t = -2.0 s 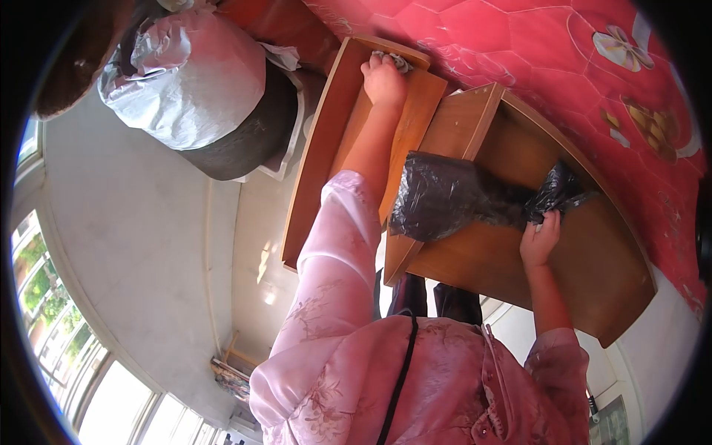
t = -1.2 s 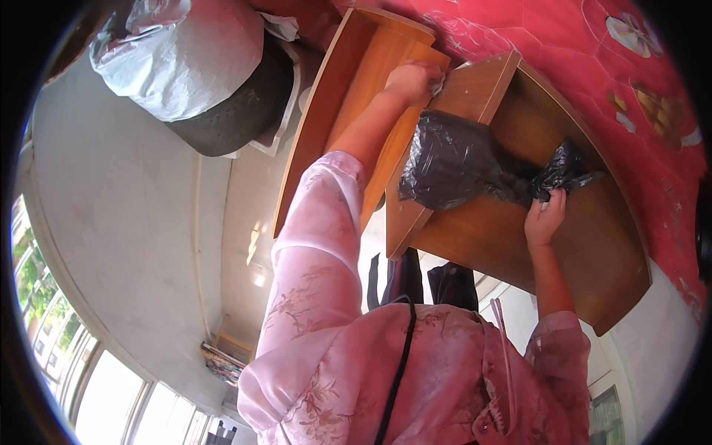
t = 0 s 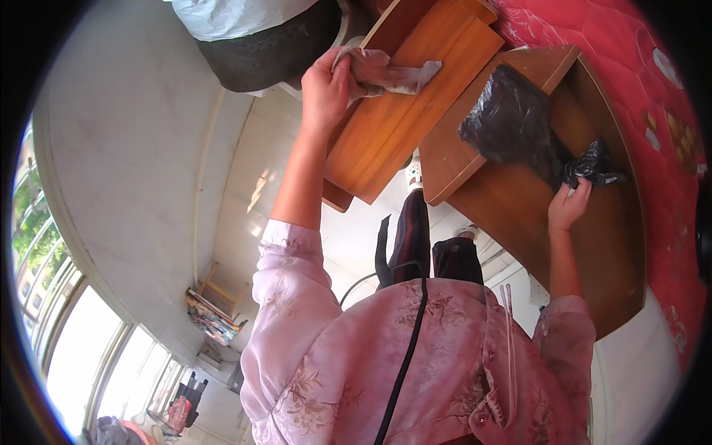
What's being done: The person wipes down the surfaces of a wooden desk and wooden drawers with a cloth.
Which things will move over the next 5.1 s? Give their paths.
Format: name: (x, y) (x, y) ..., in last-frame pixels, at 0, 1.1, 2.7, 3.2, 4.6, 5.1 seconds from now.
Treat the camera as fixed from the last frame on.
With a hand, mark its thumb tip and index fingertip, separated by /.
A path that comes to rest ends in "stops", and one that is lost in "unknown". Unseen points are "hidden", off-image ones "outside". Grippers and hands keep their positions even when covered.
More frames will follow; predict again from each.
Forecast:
gray cleaning cloth: (384, 72) (402, 107) (380, 92) (372, 133) (495, 42) (424, 116)
left hand: (347, 57)/(358, 54) (401, 176)/(410, 159) (334, 55)/(352, 47) (343, 151)/(343, 147) (483, 53)/(497, 47) (408, 116)/(423, 110)

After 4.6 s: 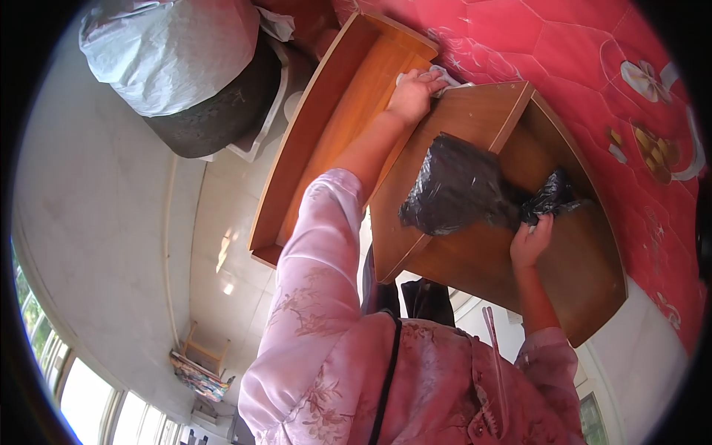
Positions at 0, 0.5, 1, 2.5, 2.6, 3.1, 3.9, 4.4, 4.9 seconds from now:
gray cleaning cloth: (438, 79) (371, 174) (391, 61) (352, 125) (338, 145) (296, 236) (309, 201) (321, 243) (336, 244)
black plastic bag: (489, 191) (482, 184) (482, 189) (493, 162) (494, 163) (495, 163) (496, 159) (497, 158) (491, 156)
left hand: (427, 94)/(441, 84) (355, 178)/(369, 168) (403, 86)/(401, 63) (351, 141)/(363, 138) (333, 163)/(343, 162) (316, 239)/(315, 237) (348, 211)/(323, 195) (324, 255)/(326, 245) (327, 248)/(321, 239)

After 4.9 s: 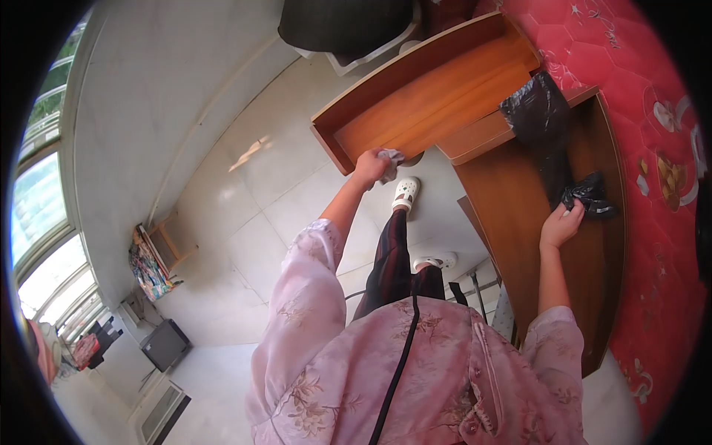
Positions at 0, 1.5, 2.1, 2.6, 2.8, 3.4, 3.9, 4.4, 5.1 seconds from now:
gray cleaning cloth: (389, 162) (477, 21) (500, 15) (340, 89) (384, 80) (378, 79) (377, 83) (392, 114) (372, 125)
black plastic bag: (552, 145) (537, 166) (536, 162) (538, 153) (540, 153) (548, 159) (543, 154) stops
wooden drawer front panel: (400, 72) (437, 51) (444, 51) (429, 59) (428, 55) (406, 65) stops
left hand: (381, 160)/(377, 153) (480, 49)/(475, 26) (501, 33)/(496, 18) (342, 93)/(343, 80) (379, 98)/(375, 78) (376, 91)/(376, 80) (376, 93)/(377, 78) (398, 126)/(388, 105) (386, 110)/(391, 94)

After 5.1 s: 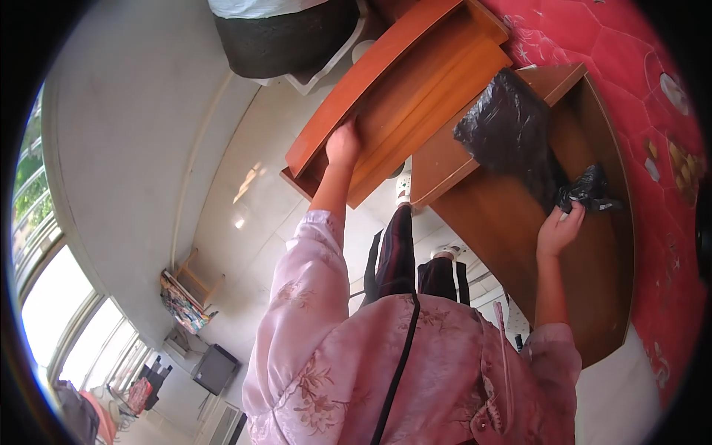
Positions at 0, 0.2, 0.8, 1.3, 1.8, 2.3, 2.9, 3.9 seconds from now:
gray cleaning cloth: (341, 150) (337, 154) (325, 166) (357, 167) (449, 58) outside (439, 33) (376, 174)
black plastic bag: (528, 145) (528, 141) (537, 132) (538, 131) (534, 148) (528, 165) (531, 159) (533, 141)
left hand: (351, 130)/(353, 111) (328, 164)/(322, 153) (341, 182)/(327, 164) (349, 186)/(344, 163) (438, 81)/(446, 60) (466, 13)/outside (418, 40)/(430, 38) (359, 175)/(366, 177)

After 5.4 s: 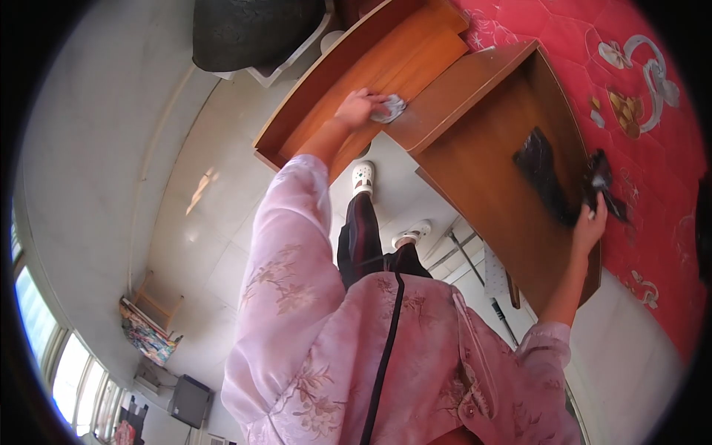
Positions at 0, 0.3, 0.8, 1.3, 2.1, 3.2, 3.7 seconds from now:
gray cleaning cloth: (389, 108) (321, 154) (359, 165) (358, 163) (273, 288) (314, 359) (331, 356)
black plastic bag: (562, 184) (541, 144) (554, 147) (547, 138) (547, 138) (547, 138) hidden
small white round object: (591, 215) (585, 203) (571, 180) (550, 151) (502, 179) (474, 203) hidden
left hand: (370, 115)/(385, 115) (308, 149)/(321, 147) (345, 160)/(356, 151) (347, 162)/(359, 156) (271, 298)/(272, 277) (316, 367)/(311, 360) (334, 364)/(329, 359)
right hand: (585, 205)/(596, 193) (529, 165)/(539, 124) (545, 141)/(556, 118) (558, 145)/(548, 131) (495, 163)/(493, 151) (340, 200)/(331, 193) (234, 273)/(231, 272)

